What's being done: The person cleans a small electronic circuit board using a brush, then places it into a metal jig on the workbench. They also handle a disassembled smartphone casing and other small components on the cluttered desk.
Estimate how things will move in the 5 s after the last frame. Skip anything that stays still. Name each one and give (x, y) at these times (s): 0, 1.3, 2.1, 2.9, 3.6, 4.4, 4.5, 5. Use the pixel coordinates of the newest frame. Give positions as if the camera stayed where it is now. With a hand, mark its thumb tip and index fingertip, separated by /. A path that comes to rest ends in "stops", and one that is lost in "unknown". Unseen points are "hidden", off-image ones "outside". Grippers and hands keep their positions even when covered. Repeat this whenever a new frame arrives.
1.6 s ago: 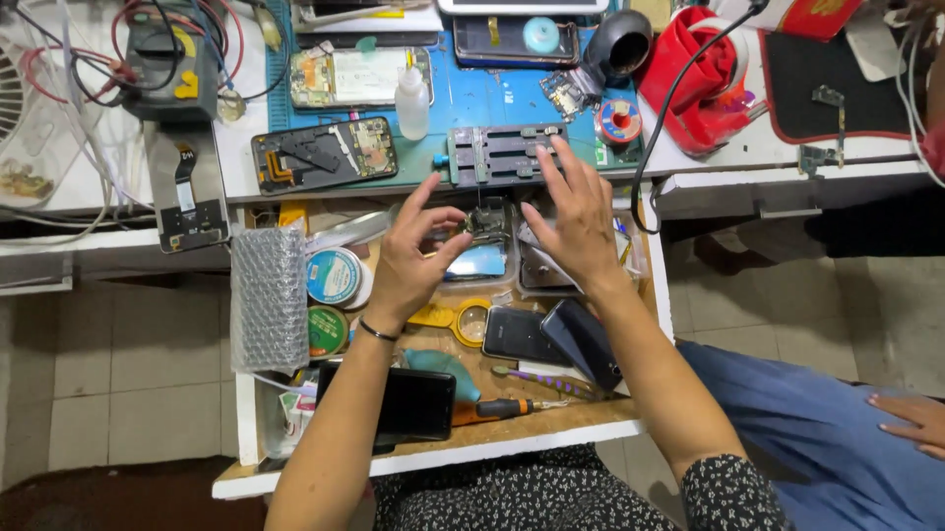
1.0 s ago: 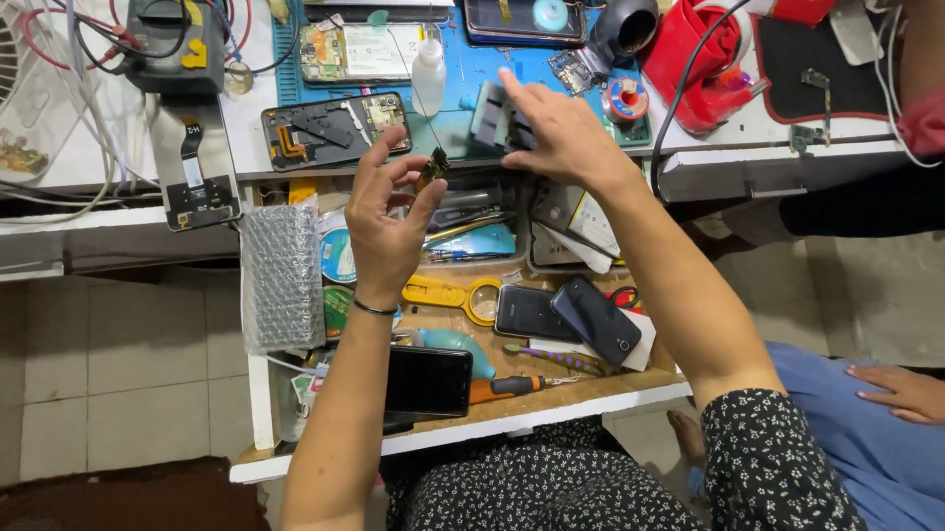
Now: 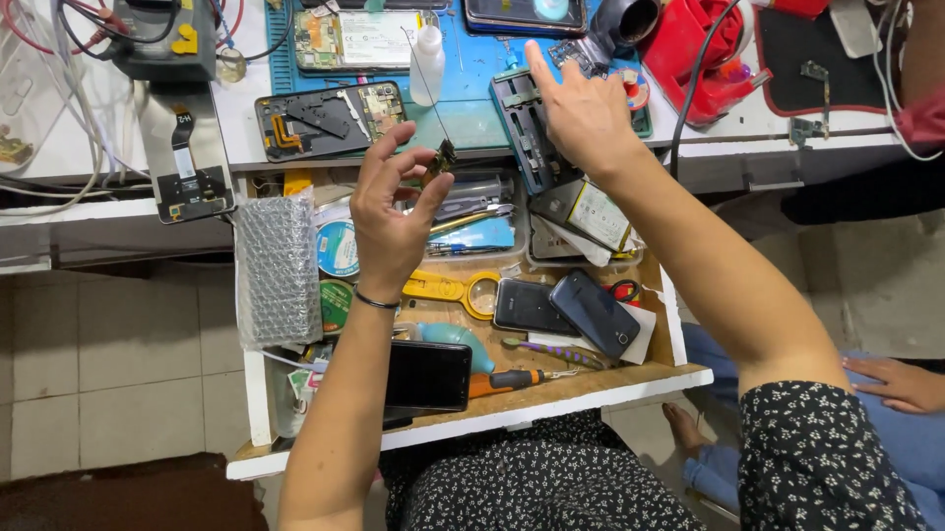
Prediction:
small circuit board with a thin wire: (440, 161) (440, 157) (438, 159) (458, 168) (549, 118) stops
grey metal circuit board jig: (530, 130) (519, 119) (512, 109) stops
left hand: (449, 178)/(436, 159) (448, 180)/(436, 158) (446, 179)/(433, 156) (460, 181)/(453, 156) (550, 128)/(549, 113) (542, 133)/(546, 113) stops
right hand: (567, 101)/(531, 43) (535, 156)/(556, 91) (520, 140)/(542, 86) (577, 99)/(581, 61) (586, 111)/(587, 91) (584, 111)/(592, 79) (585, 115)/(583, 92) (585, 118)/(584, 91)

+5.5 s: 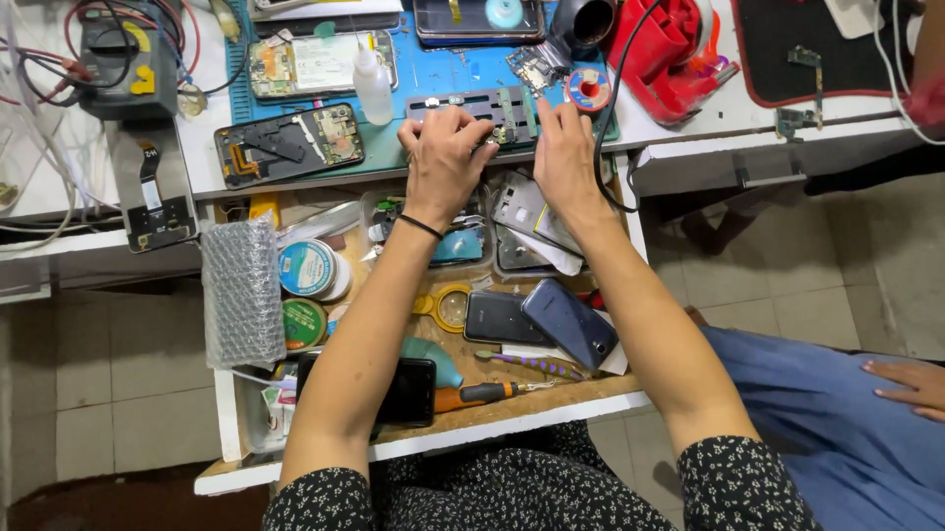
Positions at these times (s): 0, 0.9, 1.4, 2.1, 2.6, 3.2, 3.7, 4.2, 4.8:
right hand: (544, 134)/(539, 101) (546, 138)/(537, 101) (546, 135)/(537, 101) (541, 142)/(538, 104) (539, 141)/(541, 104) (544, 139)/(536, 98) (544, 152)/(535, 107) (544, 162)/(541, 104) (548, 153)/(537, 98)

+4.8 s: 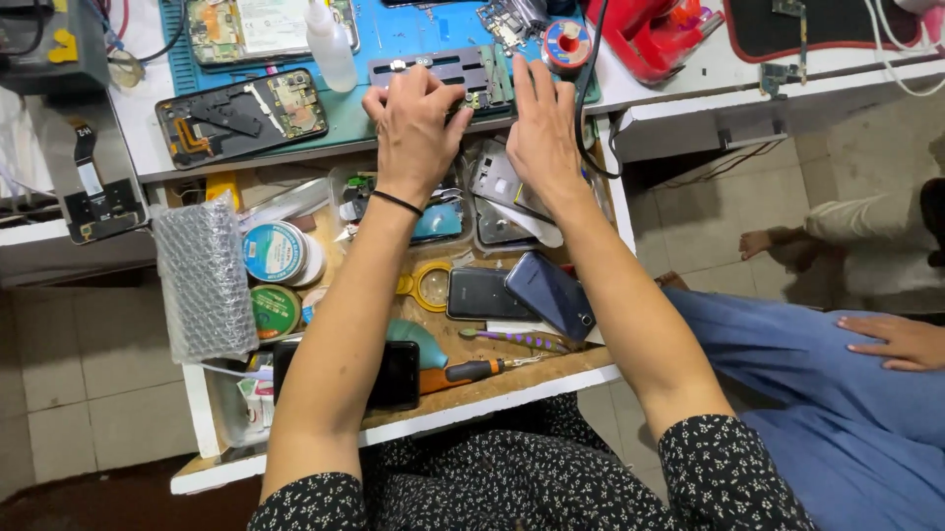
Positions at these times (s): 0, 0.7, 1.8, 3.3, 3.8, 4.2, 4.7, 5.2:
disassembled black phone casing with orange flex cable: (242, 118) (242, 118) (242, 118) (237, 123) (238, 120) (218, 133) (422, 215) (488, 229)
left hand: (468, 110)/(460, 96) (471, 113)/(464, 97) (443, 122)/(430, 103) (245, 167)/(192, 80) (241, 166)/(208, 64) (218, 185)/(162, 57) (420, 276)/(379, 164) (470, 281)/(453, 197)
right hand: (531, 120)/(517, 59) (533, 132)/(522, 64) (518, 82)/(516, 66) (513, 83)/(509, 58) (512, 81)/(513, 68) (522, 128)/(531, 69) (475, 238)/(476, 222) (507, 217)/(462, 187)

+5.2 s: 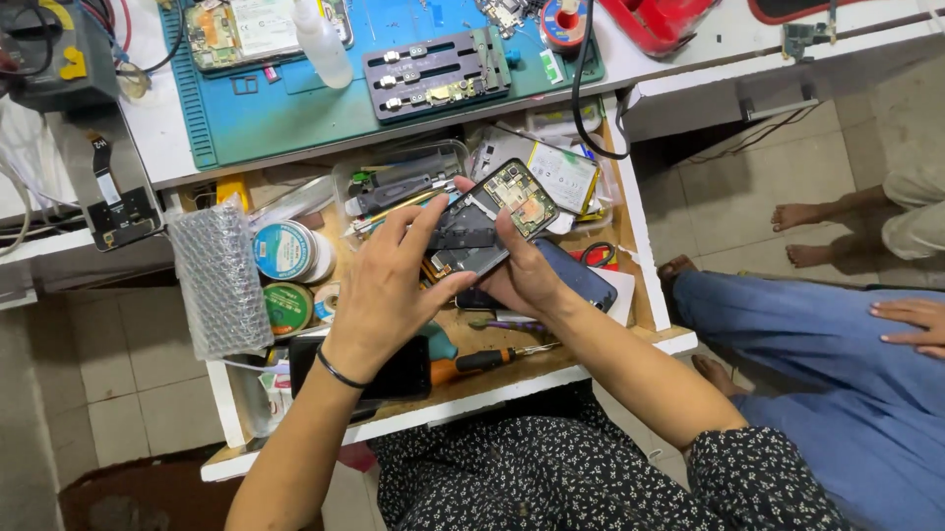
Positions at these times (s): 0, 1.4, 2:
left hand: (469, 278)/(446, 194) (496, 292)/(475, 180) (494, 292)/(486, 204)
right hand: (505, 211)/(461, 182) (552, 203)/(469, 177) (553, 203)/(471, 169)

